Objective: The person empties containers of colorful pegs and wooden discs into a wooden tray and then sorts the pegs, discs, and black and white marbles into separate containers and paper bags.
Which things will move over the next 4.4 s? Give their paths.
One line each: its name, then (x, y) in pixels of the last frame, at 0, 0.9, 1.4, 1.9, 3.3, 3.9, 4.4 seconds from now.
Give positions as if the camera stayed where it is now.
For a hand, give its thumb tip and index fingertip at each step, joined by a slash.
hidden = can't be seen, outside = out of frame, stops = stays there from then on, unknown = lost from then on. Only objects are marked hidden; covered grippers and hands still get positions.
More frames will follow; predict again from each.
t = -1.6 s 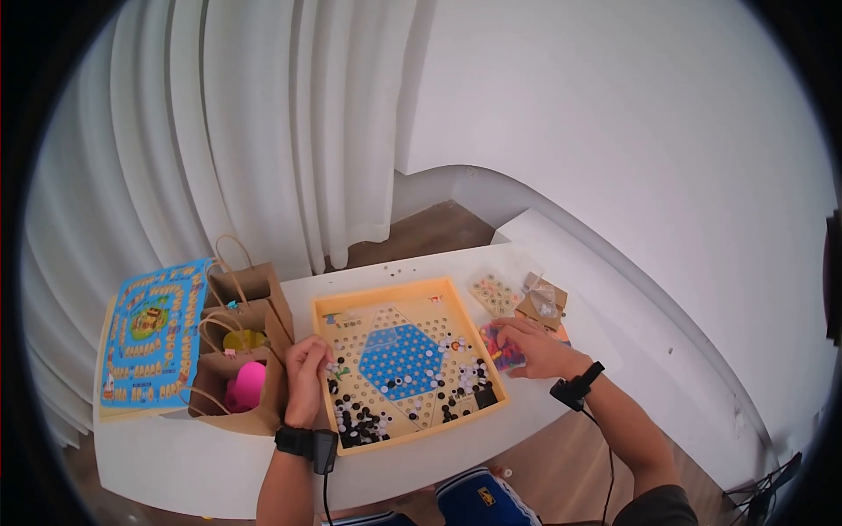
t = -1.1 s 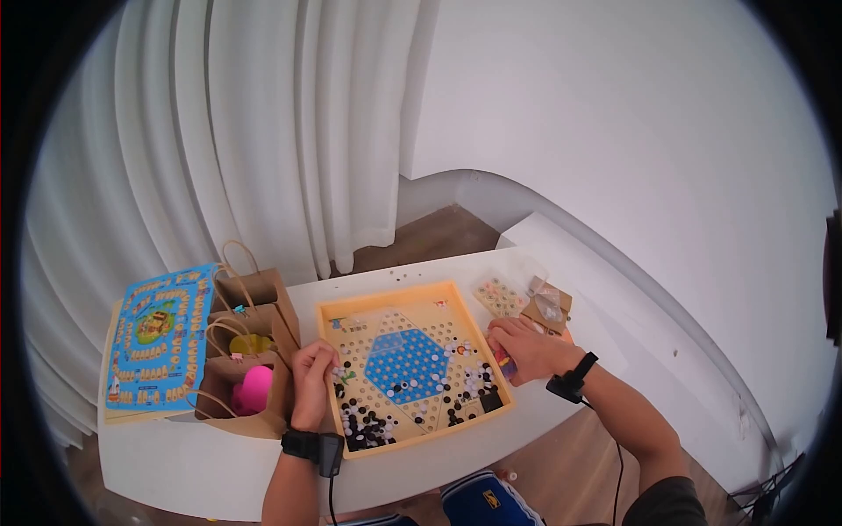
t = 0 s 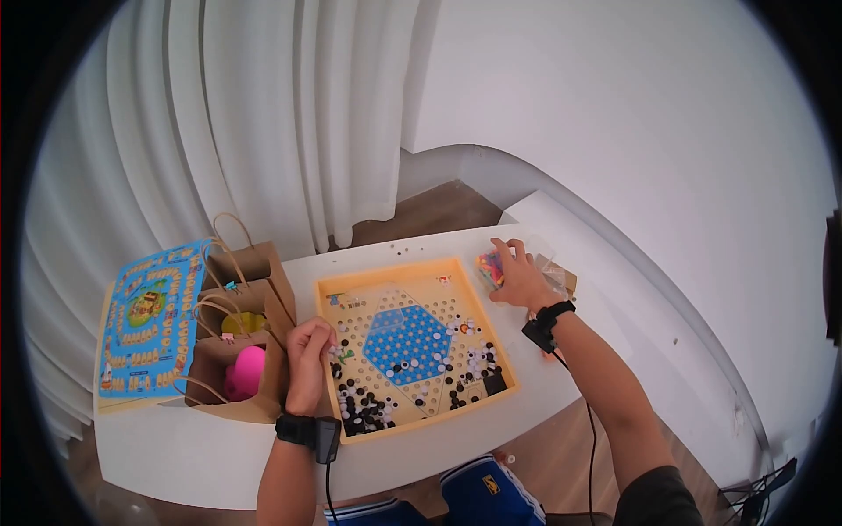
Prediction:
right hand: (494, 297)/(497, 245) (484, 298)/(494, 255) (489, 307)/(503, 259) (490, 283)/(499, 255) (500, 270)/(511, 267) (495, 270)/(489, 283) (474, 280)/(474, 296)

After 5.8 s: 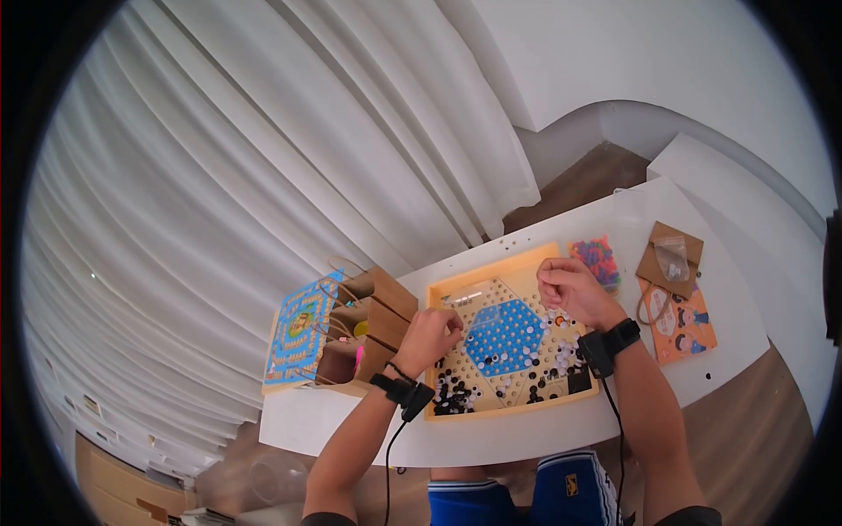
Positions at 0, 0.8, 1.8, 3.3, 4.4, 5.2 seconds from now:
left hand: (456, 332)/(455, 329) (469, 338)/(469, 331) (465, 352)/(465, 346) (468, 324)/(474, 281) (426, 322)/(428, 331) (432, 324)/(436, 331)

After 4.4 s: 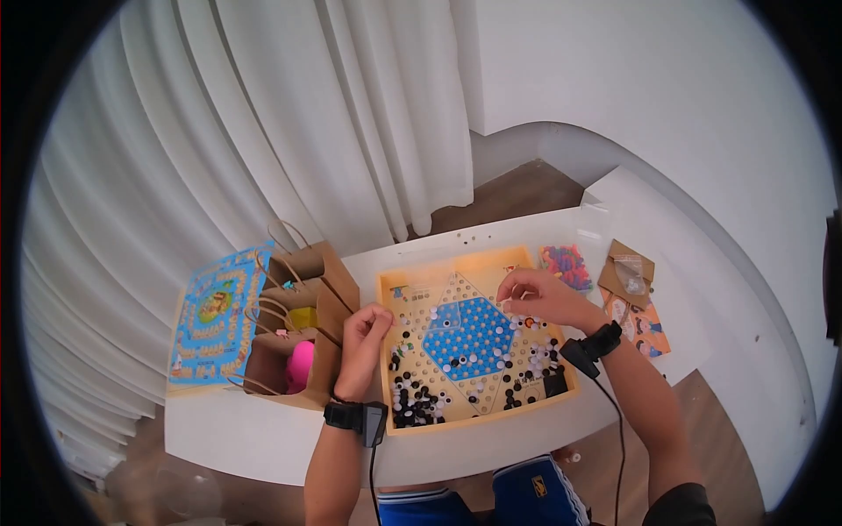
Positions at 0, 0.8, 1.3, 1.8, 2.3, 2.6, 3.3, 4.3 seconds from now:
right hand: (510, 301)/(507, 298) (504, 328)/(504, 322) (493, 325)/(488, 310) (508, 342)/(507, 336) (458, 309)/(457, 302) (497, 346)/(497, 333) (469, 324)/(463, 317) (492, 362)/(490, 356)

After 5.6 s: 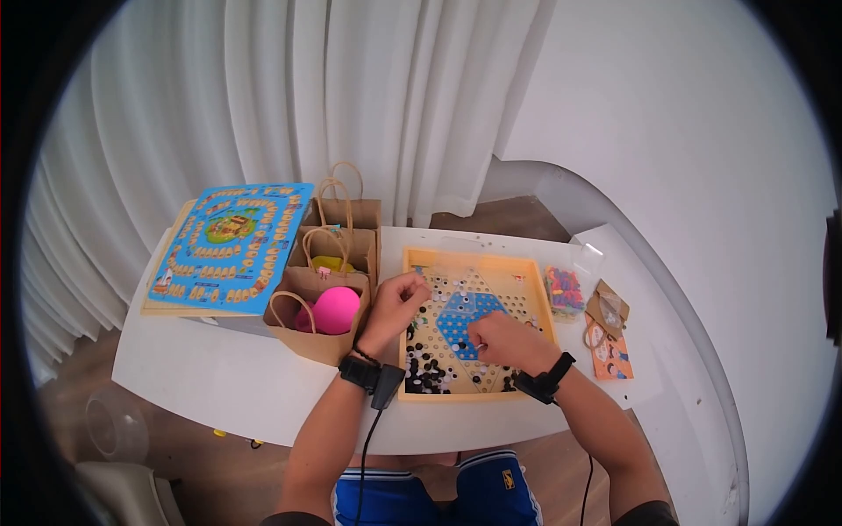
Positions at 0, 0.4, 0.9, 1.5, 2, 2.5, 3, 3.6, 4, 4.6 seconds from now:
right hand: (484, 349)/(482, 341) (473, 316)/(467, 303) (455, 373)/(454, 366) (468, 364)/(462, 363) (474, 303)/(471, 295) (509, 363)/(508, 349) (508, 360)/(508, 354) (502, 364)/(499, 360) (493, 346)/(488, 341) (486, 380)/(482, 368)

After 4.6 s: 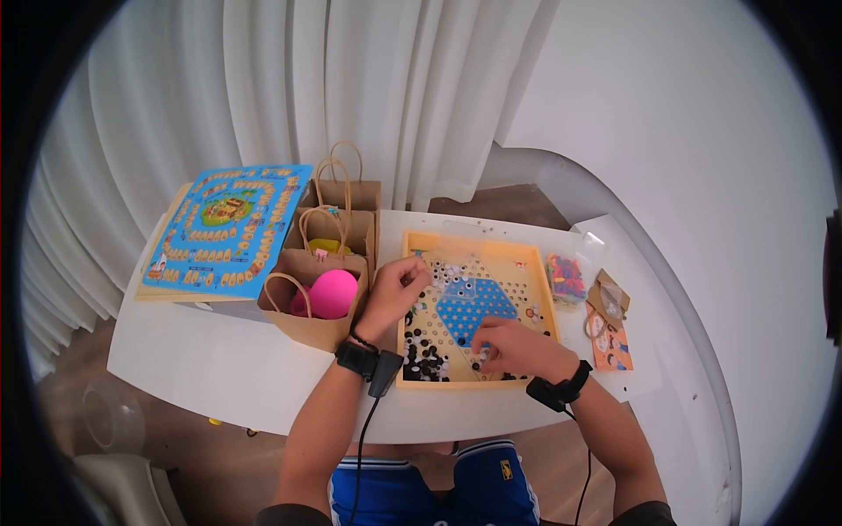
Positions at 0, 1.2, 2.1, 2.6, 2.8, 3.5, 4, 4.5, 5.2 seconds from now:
right hand: (486, 368)/(482, 356) (503, 299)/(498, 287) (514, 326)/(510, 314) (507, 356)/(507, 345) (507, 355)/(506, 348) (508, 314)/(506, 303) (516, 347)/(512, 341) (526, 346)/(524, 341) (488, 288)/(486, 282)

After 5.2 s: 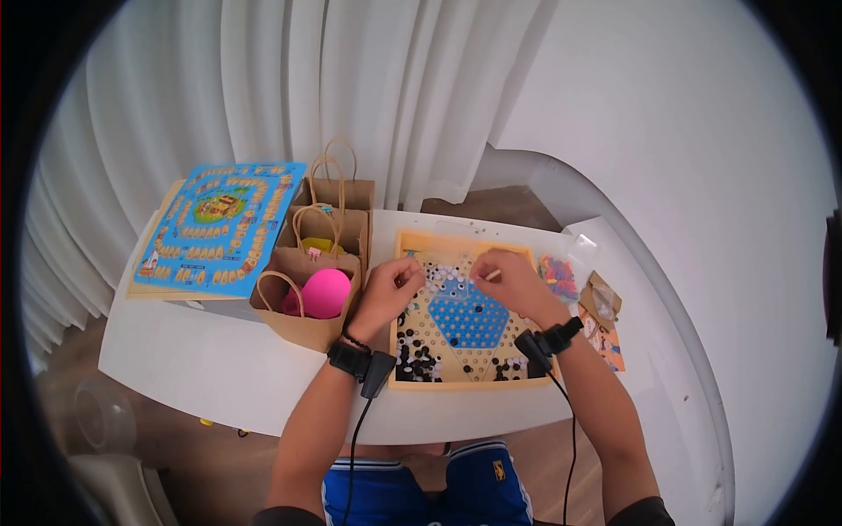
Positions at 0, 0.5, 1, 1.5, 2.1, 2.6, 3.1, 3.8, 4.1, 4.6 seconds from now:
left hand: (420, 277)/(417, 285) (421, 277)/(417, 285) (421, 276)/(417, 286) (421, 277)/(417, 285) (421, 278)/(416, 287) (421, 278)/(419, 285) (421, 274)/(419, 284) (516, 352)/(526, 339) (524, 361)/(538, 353) (527, 355)/(529, 350)
right hand: (481, 289)/(479, 283) (525, 303)/(516, 297) (528, 310)/(520, 300) (510, 321)/(504, 309) (492, 306)/(490, 299) (522, 280)/(517, 278) (575, 291)/(567, 299) (571, 298)/(563, 311) stops

